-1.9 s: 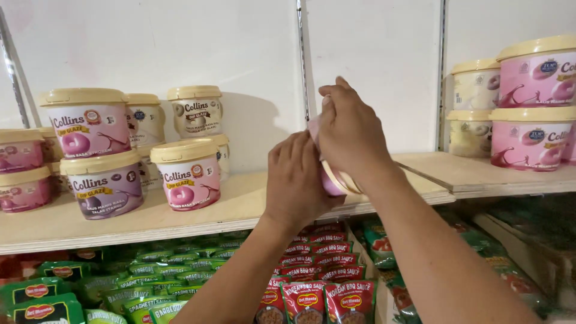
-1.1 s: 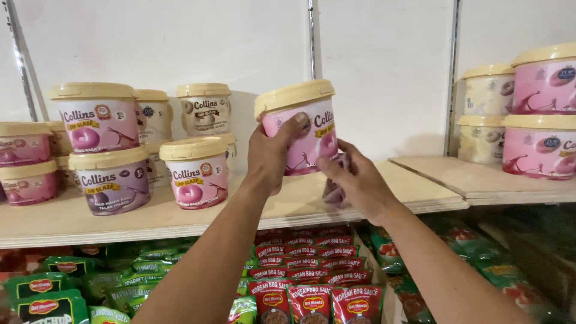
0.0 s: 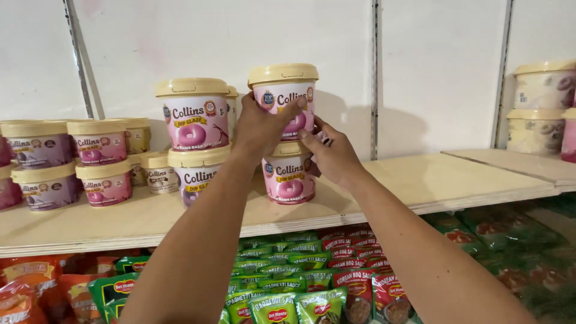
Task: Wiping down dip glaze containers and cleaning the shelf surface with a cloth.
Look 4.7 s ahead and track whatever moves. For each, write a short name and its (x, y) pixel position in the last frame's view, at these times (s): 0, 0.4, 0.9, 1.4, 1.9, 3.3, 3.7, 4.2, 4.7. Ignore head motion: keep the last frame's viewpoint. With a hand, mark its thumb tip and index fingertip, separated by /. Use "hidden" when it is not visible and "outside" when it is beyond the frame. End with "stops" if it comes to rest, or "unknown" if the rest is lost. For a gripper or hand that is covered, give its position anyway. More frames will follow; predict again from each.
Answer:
pink Collins dip glaze tub: (285, 102) (281, 104) (282, 103) (282, 103) (284, 105) (264, 106) stops
mauve cleaning cloth: (319, 148) (318, 161) (320, 158) (318, 159) (318, 164) hidden (490, 142) (503, 126) (475, 159)
left hand: (304, 102)/(264, 104) (294, 124)/(274, 129) (291, 128)/(277, 126) (292, 128)/(279, 125) (294, 130)/(273, 128) (474, 127)/(428, 139) (423, 154)/(394, 166) (442, 170)/(410, 174) (446, 168)/(419, 174)
right hand: (301, 134)/(305, 118) (310, 141)/(311, 131) (301, 150)/(313, 131) (302, 150)/(314, 133) (311, 160)/(316, 137) (477, 184)/(461, 182) (514, 149)/(489, 139) (504, 115)/(487, 121) (481, 155)/(468, 159)

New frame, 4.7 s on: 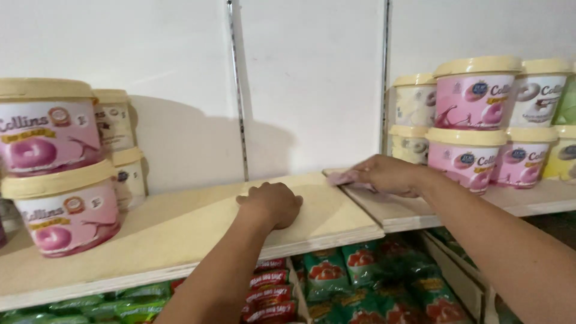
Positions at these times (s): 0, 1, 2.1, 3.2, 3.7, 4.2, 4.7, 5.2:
mauve cleaning cloth: (349, 180) hidden (281, 184) (367, 180) (361, 194) (374, 196) stops
left hand: (296, 196)/(280, 200) (311, 195)/(291, 192) (269, 191)/(249, 188) (299, 164)/(280, 174) (354, 189)/(348, 182) (360, 191)/(349, 186) (362, 190)/(349, 186) (357, 191)/(346, 187)
right hand: (350, 176)/(347, 179) (347, 148)/(344, 145) (300, 189)/(282, 187) (381, 173)/(381, 168) (376, 165)/(391, 135) (371, 138)/(386, 142) (383, 147)/(393, 134) (388, 131)/(394, 128)

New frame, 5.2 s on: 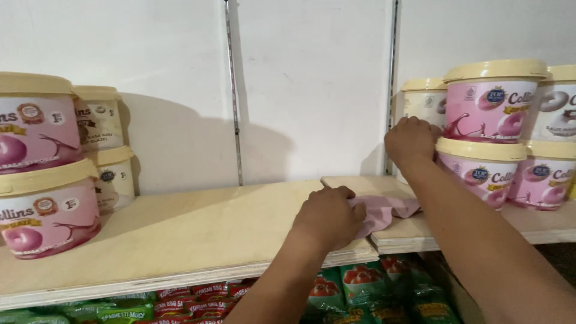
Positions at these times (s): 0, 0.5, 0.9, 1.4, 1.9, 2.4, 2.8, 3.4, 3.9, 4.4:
mauve cleaning cloth: (382, 212) (381, 212) (378, 208) (357, 141) (386, 149) (368, 187) (302, 159) (318, 173) (330, 184) (208, 149)
white Collins dip glaze tub: (424, 102) (417, 103) (393, 102) (412, 102) (406, 101) (399, 106) (338, 98) (257, 183) (212, 209) (205, 221)
white Collins dip glaze tub: (416, 160) (403, 167) (385, 166) (397, 172) stops
left hand: (360, 205)/(348, 199) (360, 208)/(348, 204) (353, 210)/(351, 204) (356, 161)/(359, 134) (355, 161)/(356, 140) (349, 179)/(344, 161) (327, 142)/(278, 138) (258, 171)/(260, 170) (241, 204)/(222, 161) (256, 234)/(218, 164)
right hand: (399, 138)/(405, 134) (389, 142)/(389, 137) (366, 149)/(367, 139) (358, 142)/(343, 133) (400, 100)/(425, 69) (374, 116)/(445, 71) (315, 110)/(399, 58) (302, 216)/(292, 151) (337, 166)/(337, 166) (213, 152)/(211, 120)

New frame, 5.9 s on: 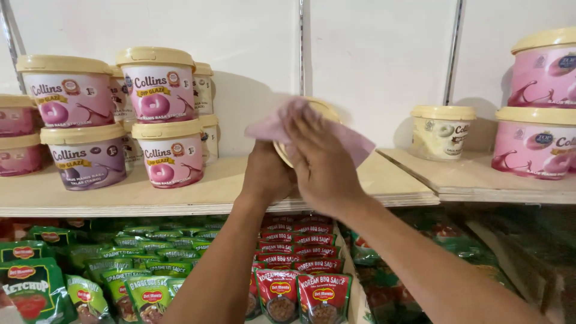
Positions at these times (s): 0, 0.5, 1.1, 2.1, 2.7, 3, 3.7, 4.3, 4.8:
mauve cleaning cloth: (311, 131) (329, 104) (318, 126) (346, 168) (399, 117) (313, 87) (351, 109) (289, 136) hidden
white Collins dip glaze tub: (306, 133) (307, 136) (292, 133) (340, 97) (324, 112) (327, 126) (312, 148) (255, 145) (234, 137)
left hand: (304, 160)/(286, 116) (320, 170)/(287, 109) (319, 142)/(276, 109) (345, 107)/(267, 89) (349, 135)/(300, 88) (314, 144)/(289, 116) (319, 162)/(301, 118) (223, 186)/(212, 177) (214, 178)/(210, 187)
right hand: (289, 145)/(285, 119) (336, 93)/(339, 45) (350, 115)/(353, 84) (355, 138)/(339, 124) (414, 117)/(407, 104) (322, 134)/(311, 101) (358, 80)/(351, 85) (266, 153)/(281, 112) (250, 134)/(257, 112)

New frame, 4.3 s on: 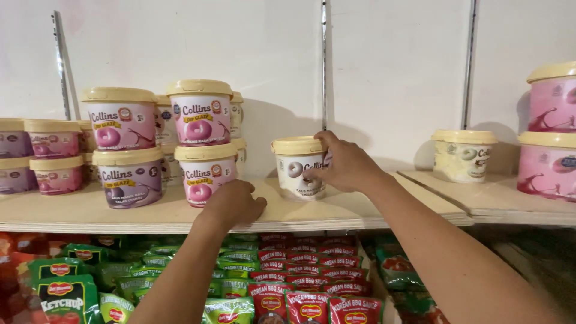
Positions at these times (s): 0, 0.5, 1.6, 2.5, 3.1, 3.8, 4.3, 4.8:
mauve cleaning cloth: (327, 159) hidden hidden hidden (417, 155) (376, 166) (416, 148) (436, 132)
white Collins dip glaze tub: (301, 167) (272, 160) (268, 157) (308, 158) stops
white Collins dip glaze tub: (463, 156) (463, 156) (463, 156) (467, 154) (382, 154) (376, 166) (378, 150) (429, 176)
left hand: (263, 206)/(251, 197) (257, 198)/(250, 206) (251, 184)/(251, 185) (263, 189)/(256, 189) (419, 176)/(361, 150) (396, 191)/(363, 133) (408, 178)/(361, 126) (440, 218)/(428, 137)
right hand: (307, 175)/(319, 137) (285, 157)/(291, 137) (273, 180)/(291, 161) (477, 156)/(480, 131) (402, 166)/(404, 142) (370, 117)/(354, 126) (428, 162)/(422, 137) (450, 99)/(434, 94)

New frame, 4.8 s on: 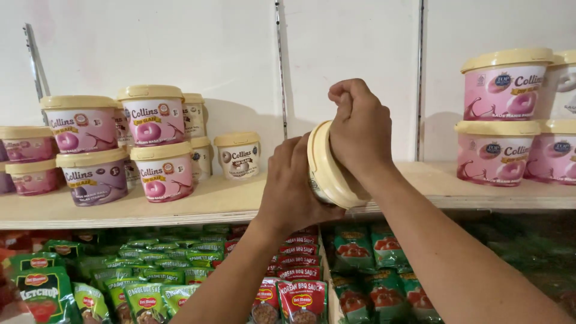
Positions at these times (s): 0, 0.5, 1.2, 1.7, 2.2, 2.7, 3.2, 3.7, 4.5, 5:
mauve cleaning cloth: (328, 127) (344, 111) (332, 148) (337, 126) (352, 125) (333, 140) (254, 194) (257, 192) (261, 191) (263, 190)
white Collins dip glaze tub: (335, 167) (310, 149) (297, 158) (309, 168) (302, 161) (282, 154) (227, 96) (233, 104) (228, 107) (227, 108)
left hand: (344, 205)/(319, 132) (321, 185)/(289, 119) (315, 189)/(278, 132) (335, 195)/(304, 132) (329, 178)/(304, 131) (299, 147)/(284, 130) (249, 87)/(231, 86) (247, 102)/(231, 105) (253, 125)/(231, 121) (254, 127)/(225, 124)
right hand: (344, 96)/(336, 92) (343, 119)/(350, 105) (339, 144)/(340, 139) (335, 145)/(327, 133) (359, 126)/(338, 102) (336, 154)/(324, 144) (265, 197)/(255, 194) (259, 194)/(256, 192) (266, 194)/(264, 189) (270, 197)/(265, 191)

